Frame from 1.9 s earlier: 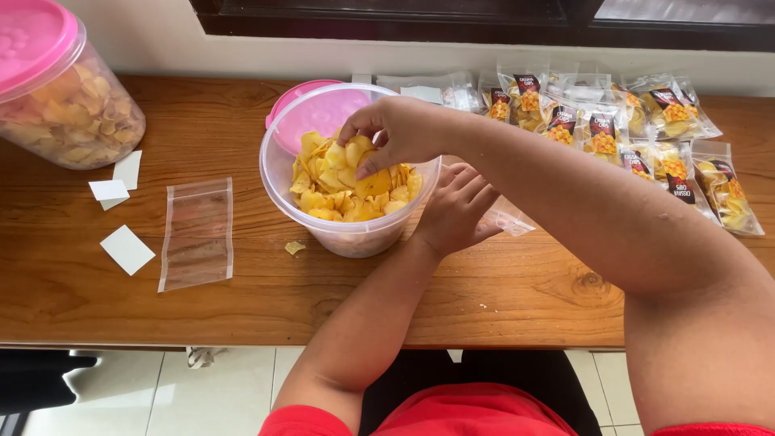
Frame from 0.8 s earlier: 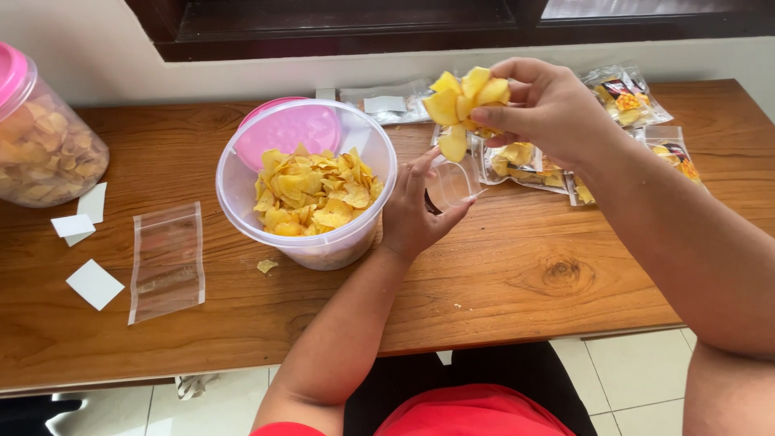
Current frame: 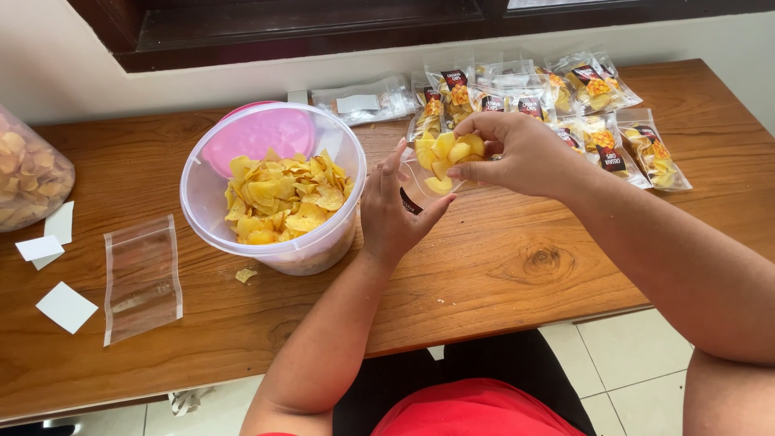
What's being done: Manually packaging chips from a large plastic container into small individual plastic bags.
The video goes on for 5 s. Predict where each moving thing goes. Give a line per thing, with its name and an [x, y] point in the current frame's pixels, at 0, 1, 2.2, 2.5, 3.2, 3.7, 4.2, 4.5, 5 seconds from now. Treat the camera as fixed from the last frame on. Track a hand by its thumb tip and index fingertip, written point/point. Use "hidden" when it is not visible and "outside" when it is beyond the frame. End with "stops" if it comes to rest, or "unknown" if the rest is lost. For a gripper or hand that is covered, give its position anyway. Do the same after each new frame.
clear labeled zip bag: [424, 189] [429, 188] [418, 188] [411, 207] [416, 207] [419, 207] [424, 189] stops
handful of yellow chips: [447, 156] [451, 162] [413, 195] hidden hidden hidden hidden hidden hidden
handful of yellow chips: hidden hidden hidden hidden hidden [284, 209] [286, 163] [349, 124] [447, 144]
left hand: [453, 195]/[403, 144] [458, 201]/[409, 145] [450, 192]/[394, 143] [448, 198]/[400, 151] [445, 200]/[410, 170] [444, 204]/[405, 165] [452, 205]/[407, 156] [448, 199]/[397, 152] [450, 198]/[399, 151]
right hand: [452, 173]/[453, 137] [462, 177]/[449, 149] [427, 164]/[430, 159] [330, 176]/[337, 169] [320, 225]/[289, 225] [290, 224]/[280, 198] [298, 172]/[296, 155] [361, 131]/[361, 119] [450, 151]/[466, 139]

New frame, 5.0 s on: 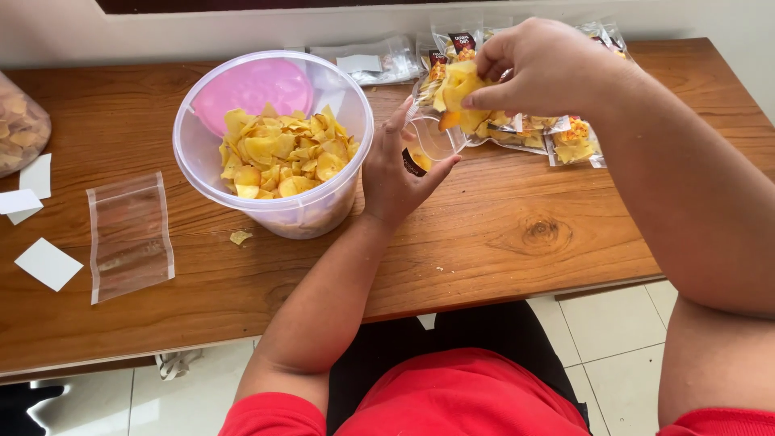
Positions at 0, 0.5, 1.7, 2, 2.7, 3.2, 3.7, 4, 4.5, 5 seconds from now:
clear labeled zip bag: [426, 147] [430, 146] [433, 146] [437, 159] [432, 148] [425, 143] [425, 166] [425, 160] [425, 150] [426, 143]
handful of yellow chips: [461, 97] [452, 118] [434, 139] hidden hidden hidden hidden hidden hidden hidden
handful of yellow chips: hidden hidden hidden hidden hidden hidden hidden hidden [307, 138] [318, 110]
left hand: [458, 158]/[408, 104] [460, 159]/[412, 101] [464, 168]/[419, 99] [472, 183]/[438, 119] [465, 161]/[416, 109] [455, 162]/[429, 116] [447, 166]/[418, 135] [435, 161]/[412, 154] [453, 163]/[414, 120] [454, 156]/[413, 110]
right hand: [465, 104]/[481, 93] [451, 122]/[458, 122] [436, 181]/[441, 170] [443, 174]/[453, 164] [462, 102]/[473, 95] [418, 170]/[432, 172] [325, 158]/[310, 139] [341, 171]/[318, 170] [311, 151]/[295, 130] [317, 113]/[320, 95]

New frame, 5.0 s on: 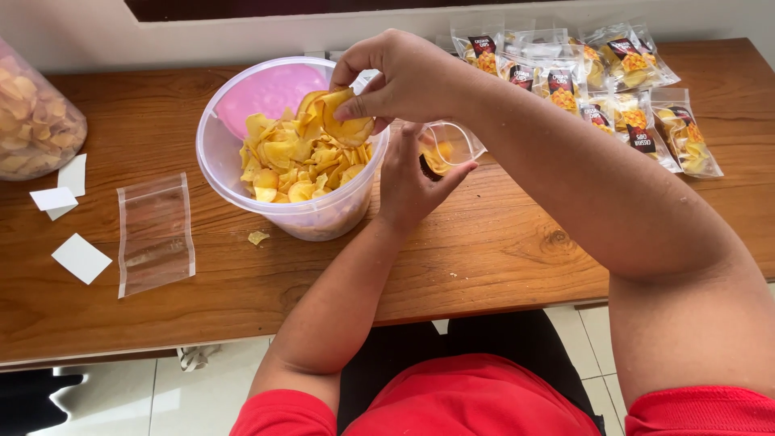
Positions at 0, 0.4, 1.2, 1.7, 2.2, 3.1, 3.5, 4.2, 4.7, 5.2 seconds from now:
clear labeled zip bag: [443, 150] [442, 151] [441, 150] [437, 153] [434, 154] [438, 166] [480, 168] [493, 170] [496, 171] [492, 190]
handful of yellow chips: [337, 117] [353, 114] [475, 124] [442, 147] [437, 152] hidden hidden hidden hidden hidden
left hand: [472, 164]/[431, 117] [471, 163]/[429, 118] [472, 165]/[425, 114] [468, 164]/[418, 114] [468, 164]/[419, 113] [453, 156]/[408, 113] [480, 186]/[452, 123] [501, 208]/[475, 138] [470, 188]/[474, 146] [473, 175]/[497, 154]
right hand: [336, 121]/[339, 103] [362, 120]/[351, 102] [471, 119]/[456, 105] [446, 131]/[450, 134] [437, 136]/[433, 136] [461, 151]/[461, 124] [508, 138]/[474, 111] [513, 186]/[512, 124] [505, 197]/[538, 121] [498, 213]/[488, 191]

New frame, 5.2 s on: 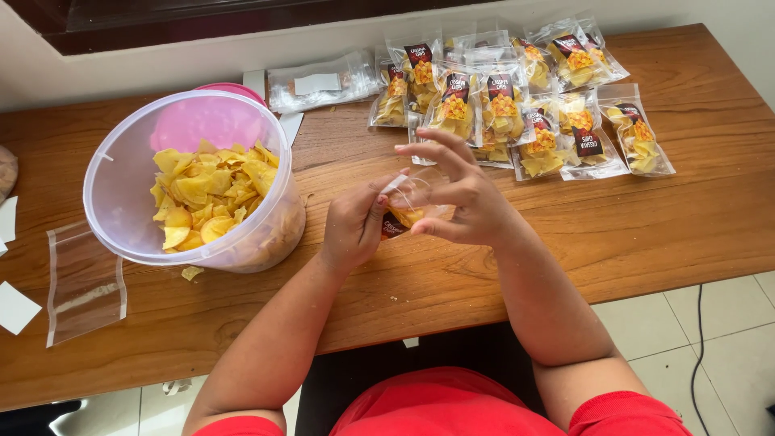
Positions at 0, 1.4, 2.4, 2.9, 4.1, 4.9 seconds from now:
clear labeled zip bag: [403, 211] [390, 210] [394, 204] [397, 204] [398, 221] [404, 193]
left hand: [380, 196]/[407, 171] [365, 180]/[388, 177] [385, 181]/[383, 170] [379, 181]/[395, 173] [383, 186]/[383, 186] [357, 168]/[363, 153]
right hand: [406, 236]/[404, 210] [402, 226]/[400, 206] [416, 174]/[428, 178] [416, 174]/[432, 180] [409, 188]/[435, 195] [431, 238]/[410, 201]

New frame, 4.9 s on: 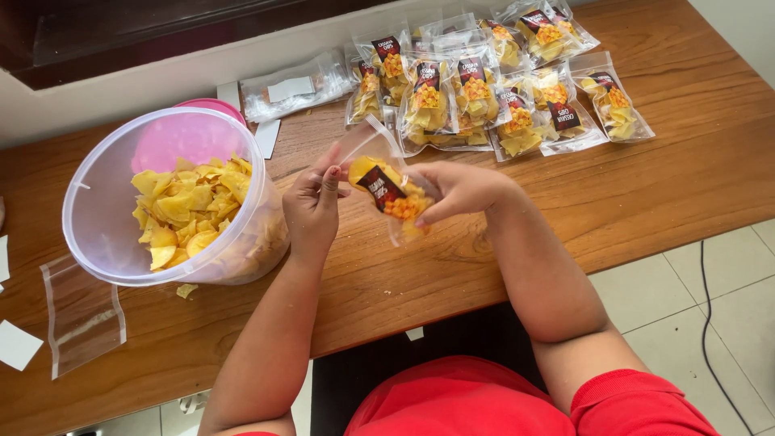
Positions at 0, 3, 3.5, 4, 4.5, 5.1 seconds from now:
clear labeled zip bag: [384, 187] [538, 68] stops
clear labeled zip bag: hidden hidden [285, 85] [255, 49] [385, 155] [390, 176]
right hand: [415, 228]/[391, 194] [327, 104]/[320, 85] [311, 100]/[320, 63] [306, 51]/[310, 55] [413, 130]/[421, 127] [419, 150]/[422, 157]

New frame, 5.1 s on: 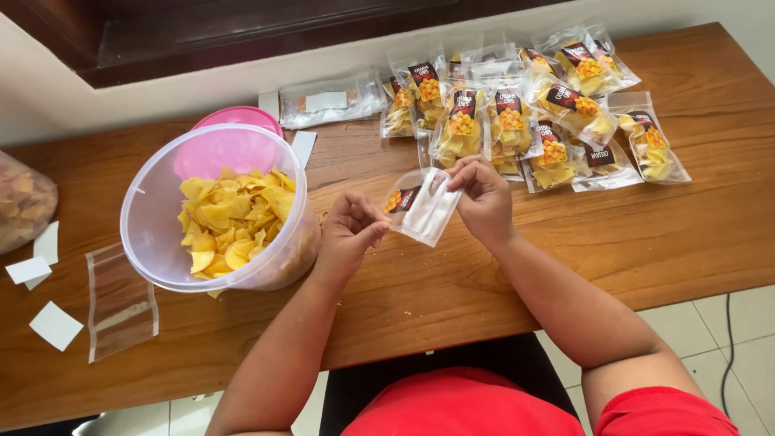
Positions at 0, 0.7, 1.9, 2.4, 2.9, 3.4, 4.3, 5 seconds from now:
clear labeled zip bag: [418, 203] [380, 226] [372, 218] [372, 217] [374, 214] [378, 205] [388, 220] [388, 227]
left hand: [385, 222]/[373, 213] [389, 214]/[390, 215] [418, 234]/[394, 222] [411, 233]/[395, 226] [408, 232]/[401, 243] [409, 232]/[401, 244] [425, 237]/[411, 186] [422, 240]/[416, 194]
right hand: [448, 181]/[451, 188] [419, 216]/[417, 170] [405, 226]/[400, 201] [410, 224]/[404, 201] [410, 232]/[405, 194] [408, 226]/[419, 225] [414, 214]/[415, 214] [415, 230]/[394, 233]

